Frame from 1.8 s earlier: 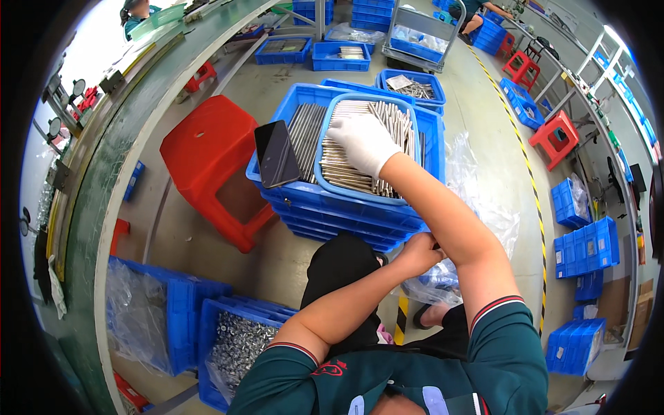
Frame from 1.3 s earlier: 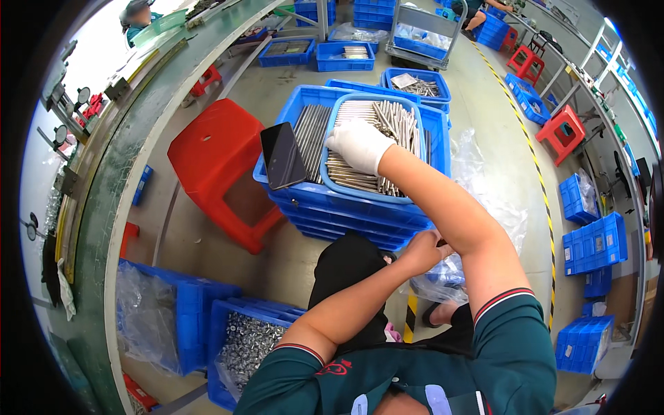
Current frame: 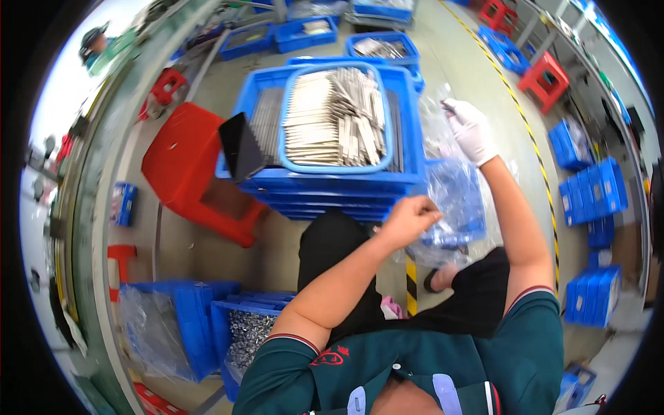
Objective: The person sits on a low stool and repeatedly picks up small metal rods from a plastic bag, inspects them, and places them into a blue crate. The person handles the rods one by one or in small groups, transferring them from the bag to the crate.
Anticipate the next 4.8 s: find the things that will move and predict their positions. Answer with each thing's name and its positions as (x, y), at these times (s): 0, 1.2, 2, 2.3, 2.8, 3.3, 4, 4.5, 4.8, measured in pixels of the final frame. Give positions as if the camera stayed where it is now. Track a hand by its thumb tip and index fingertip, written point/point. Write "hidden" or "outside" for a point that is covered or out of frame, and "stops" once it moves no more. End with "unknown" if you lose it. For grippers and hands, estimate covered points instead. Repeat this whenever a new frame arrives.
clear plastic bag: (456, 202) (438, 217) stops
left hand: (438, 215)/(435, 216) (436, 222)/(432, 224) (429, 223)/(429, 223) (427, 223)/(428, 222) (429, 223)/(430, 222) (436, 220)/(433, 224) (441, 226)/(442, 227) (447, 229)/(444, 231) (447, 229)/(444, 231)
right hand: (450, 118)/(442, 106) (449, 198)/(447, 200) (427, 185)/(426, 187) (435, 186)/(433, 187) (420, 185)/(419, 187) (439, 193)/(437, 194) (446, 219)/(446, 219) (449, 226)/(449, 226) (442, 223)/(447, 227)

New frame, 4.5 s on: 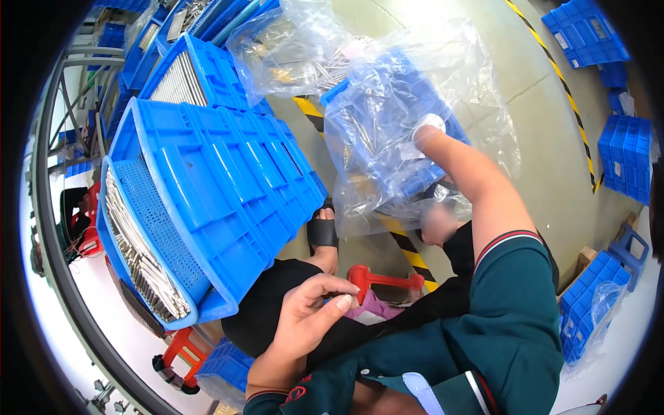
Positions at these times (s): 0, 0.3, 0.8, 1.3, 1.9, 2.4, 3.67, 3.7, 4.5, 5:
bunch of metal rods: hidden hidden hidden (378, 268) (336, 285) (338, 275) (331, 316) (331, 317) stops
clear plastic bag: (405, 130) (402, 130) (403, 132) (406, 105) stops
left hand: (349, 299)/(352, 290) (348, 300)/(352, 290) (340, 308)/(346, 298) (310, 301)/(316, 287) (307, 293)/(307, 283) (317, 292)/(315, 279) (301, 304)/(302, 296) (301, 305)/(303, 296) (304, 310)/(302, 298) (313, 314)/(311, 302)
right hand: (421, 138)/(422, 136) (407, 143)/(418, 142) (437, 151)/(440, 147) (380, 286)/(390, 278) (343, 305)/(356, 284) (343, 292)/(353, 273) (332, 337)/(348, 333) (331, 339)/(348, 335) (335, 336)/(354, 327) (336, 334)/(353, 324)

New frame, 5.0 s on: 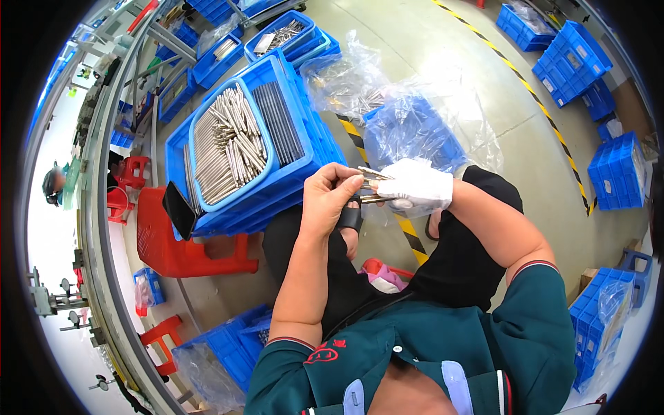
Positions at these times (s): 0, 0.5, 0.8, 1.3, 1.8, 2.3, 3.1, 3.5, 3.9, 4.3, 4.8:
bunch of metal rods: (375, 185) (373, 193) (374, 198) (381, 146) (373, 158) (366, 169) (373, 160) (371, 159) (374, 159) (375, 160) (382, 152)
left hand: (361, 176)/(358, 176) (356, 174)/(355, 174) (361, 181)/(359, 178) (351, 155)/(362, 157) (361, 143)/(374, 134) (346, 145)/(348, 151) (340, 147)/(350, 155) (343, 153)/(355, 161) (354, 162)/(355, 165) (358, 166)/(359, 170) (343, 159)/(348, 163)
right hand: (374, 191)/(384, 202) (372, 199)/(384, 209) (374, 204)/(384, 213) (380, 158)/(381, 169) (355, 133)/(357, 135) (366, 164)/(378, 175) (379, 164)/(382, 177) (378, 166)/(385, 177) (381, 169)/(388, 168) (383, 171)/(387, 170) (384, 159)/(393, 171)

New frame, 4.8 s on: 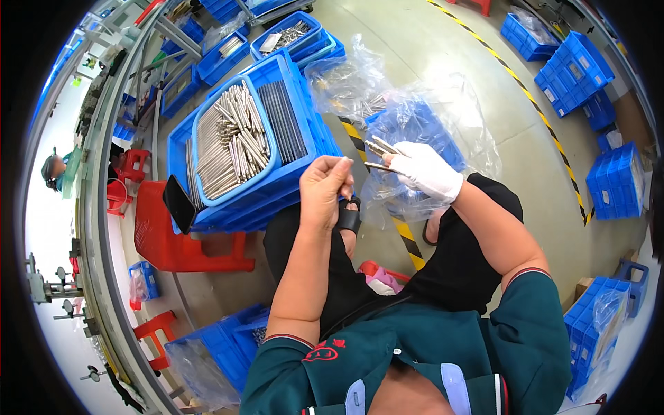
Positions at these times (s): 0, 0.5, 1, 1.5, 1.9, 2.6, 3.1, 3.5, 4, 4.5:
bunch of metal rods: (382, 155) (371, 167) (375, 167) (378, 167) (375, 168) (377, 177) (382, 175) (376, 186) (376, 189) (376, 194)
left hand: (344, 160)/(348, 165) (354, 164)/(355, 171) (356, 166)/(357, 171) (355, 168)/(360, 171) (358, 168)/(362, 172) (360, 173)/(361, 172) (346, 166)/(349, 167) (353, 173)/(354, 171) stops
right hand: (384, 161)/(392, 173) (376, 172)/(384, 176) (378, 171)/(385, 173) (381, 171)/(389, 172) (378, 172)/(386, 172) (382, 179)/(389, 179) (383, 180)/(392, 184) (379, 184)/(389, 195) (378, 186)/(390, 196) (379, 194)/(388, 197)

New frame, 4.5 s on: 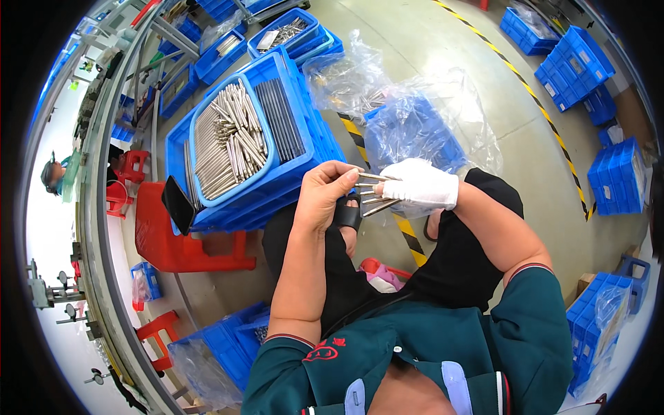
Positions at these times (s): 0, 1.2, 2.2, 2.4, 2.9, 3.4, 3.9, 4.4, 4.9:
bunch of metal rods: (375, 192) (251, 150) (232, 128) (233, 124) hidden hidden hidden hidden hidden
clear plastic bag: (422, 132) (422, 132) (422, 132) (422, 132) (422, 132) (425, 148) (417, 149) stops
left hand: (355, 172)/(357, 171) (355, 171)/(356, 174) (353, 167)/(352, 169) (352, 172)/(350, 173) (349, 183)/(349, 185) (369, 187)/(367, 193) (371, 197)/(370, 200) stops
right hand: (378, 192)/(387, 195) (256, 159)/(271, 156) (241, 136)/(257, 128) (241, 125)/(260, 117) (430, 132)/(438, 140) (422, 165)/(425, 164) (396, 125)/(396, 123) (404, 139)/(406, 140) (389, 152)/(389, 154)

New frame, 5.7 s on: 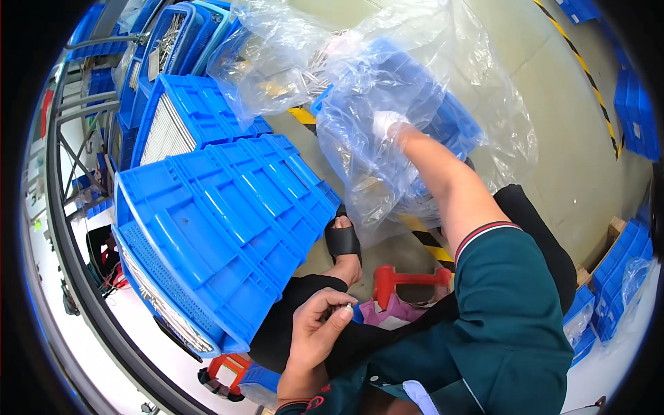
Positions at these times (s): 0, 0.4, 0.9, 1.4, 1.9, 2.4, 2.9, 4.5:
bunch of metal rods: hidden hidden hidden hidden (379, 247) (334, 337) (327, 333) (337, 370)
clear plastic bag: (410, 119) (404, 118) (403, 115) (405, 126) (383, 322) stops
left hand: (350, 310)/(352, 303) (352, 321)/(351, 313) (348, 325)/(349, 318) (345, 338)/(347, 327) (314, 333)/(323, 321) (312, 342)/(317, 332) (295, 336)/(299, 326) (300, 347)/(299, 338)
right hand: (374, 124)/(374, 122) (391, 115)/(391, 113) (394, 133)/(394, 130) (414, 132)/(416, 126) (387, 266)/(405, 252) (343, 353)/(358, 332) (338, 347)/(354, 325) (342, 383)/(360, 366)

